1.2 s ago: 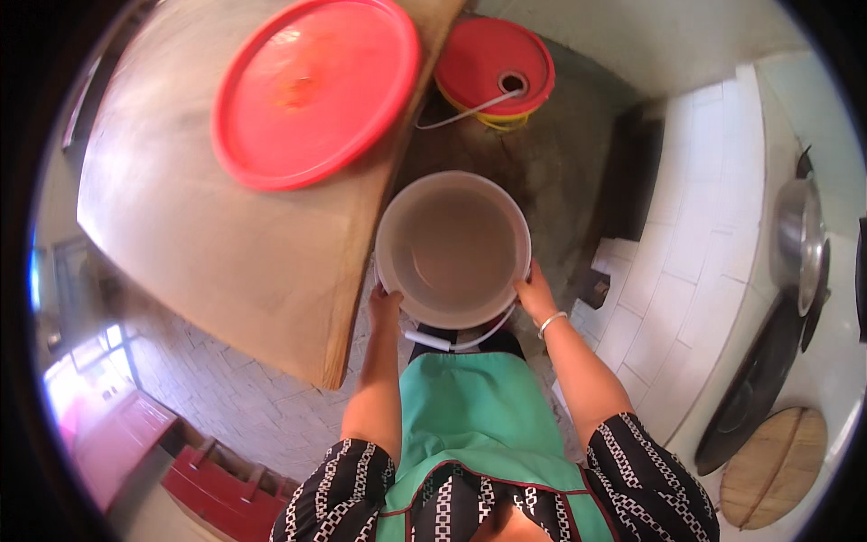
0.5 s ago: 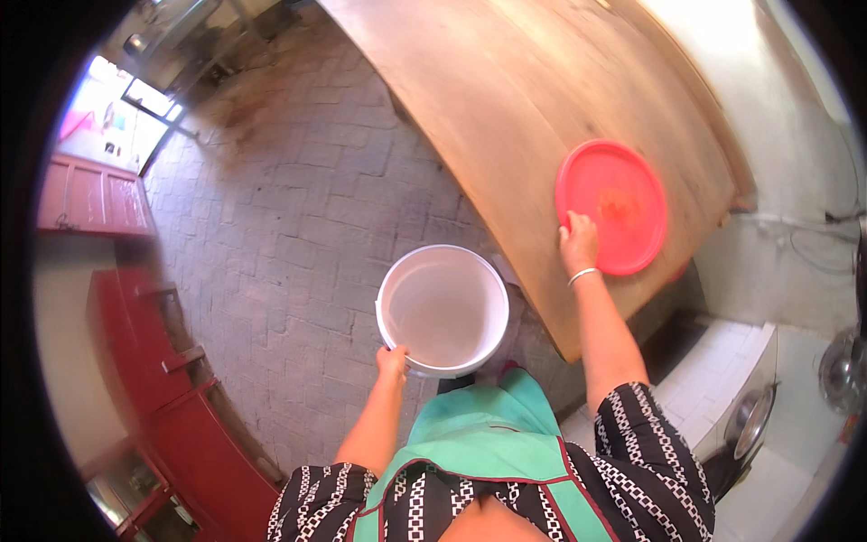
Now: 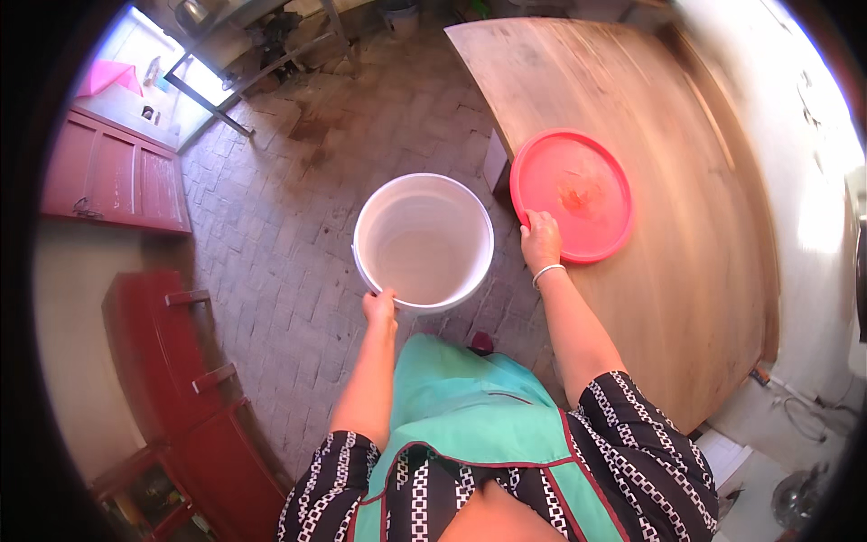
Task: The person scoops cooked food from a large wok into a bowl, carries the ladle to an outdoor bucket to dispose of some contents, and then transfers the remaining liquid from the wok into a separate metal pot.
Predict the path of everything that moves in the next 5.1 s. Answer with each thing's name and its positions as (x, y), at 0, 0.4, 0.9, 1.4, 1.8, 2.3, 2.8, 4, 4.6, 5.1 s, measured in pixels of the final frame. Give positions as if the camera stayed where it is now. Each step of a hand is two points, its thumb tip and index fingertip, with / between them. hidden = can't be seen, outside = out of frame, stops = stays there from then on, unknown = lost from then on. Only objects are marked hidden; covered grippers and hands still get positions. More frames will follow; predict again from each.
white plastic bucket: (423, 241) (412, 173) (463, 165) (559, 164) hidden hidden hidden hidden hidden hidden
left hand: (391, 295)/(386, 292) (375, 180)/(369, 181) (420, 136)/(415, 136) (528, 118)/(521, 116) (639, 495)/(630, 497) outside unknown
right hand: (526, 234)/(531, 218) (463, 158)/(477, 153) (457, 157)/(456, 162) (548, 145)/(545, 151) (677, 508)/(669, 509) unknown

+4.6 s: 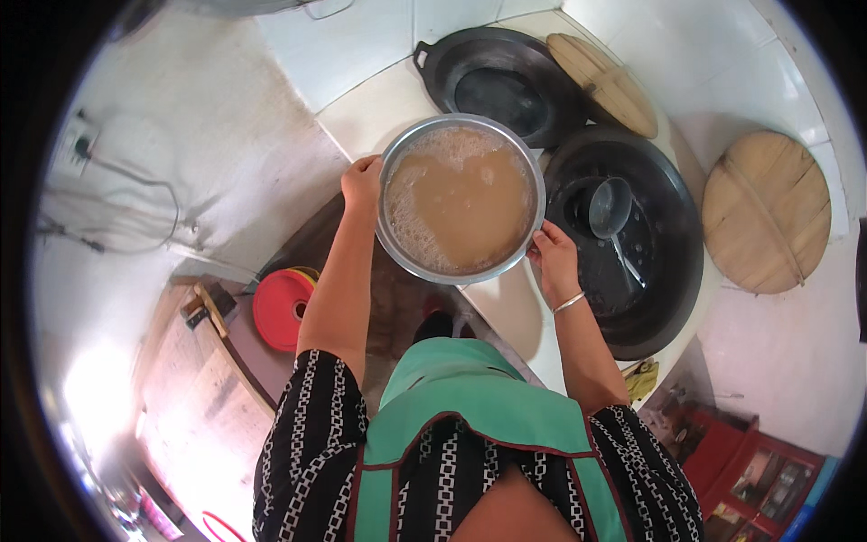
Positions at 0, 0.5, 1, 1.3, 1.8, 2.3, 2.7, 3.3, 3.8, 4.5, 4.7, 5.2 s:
metal basin of brown liquid: (459, 198) (485, 224) (438, 270) (421, 253) (446, 232) (433, 228) stops
steel wool scrubber: hidden hidden hidden hidden hidden hidden (78, 293) (78, 293) (78, 293) (78, 293) (78, 293) (118, 126)
left hand: (379, 159)/(382, 158) (363, 206)/(367, 204) (361, 225)/(370, 222) (345, 219)/(355, 219) (359, 206)/(369, 207) (320, 216)/(314, 204) (385, 341)/(380, 330) (270, 407)/(265, 399) (206, 411)/(203, 403) (94, 262)/(96, 256) (95, 243)/(97, 238) (87, 185)/(89, 182)
right hand: (538, 230)/(531, 220) (531, 257)/(519, 245) (535, 279)/(521, 265) (521, 267)/(506, 252) (527, 266)/(517, 247) (511, 268)/(505, 251) (477, 311)/(458, 306) (297, 351)/(284, 355) (168, 325)/(165, 327) (101, 174)/(107, 165) (109, 166)/(115, 151) (117, 126)/(117, 125)

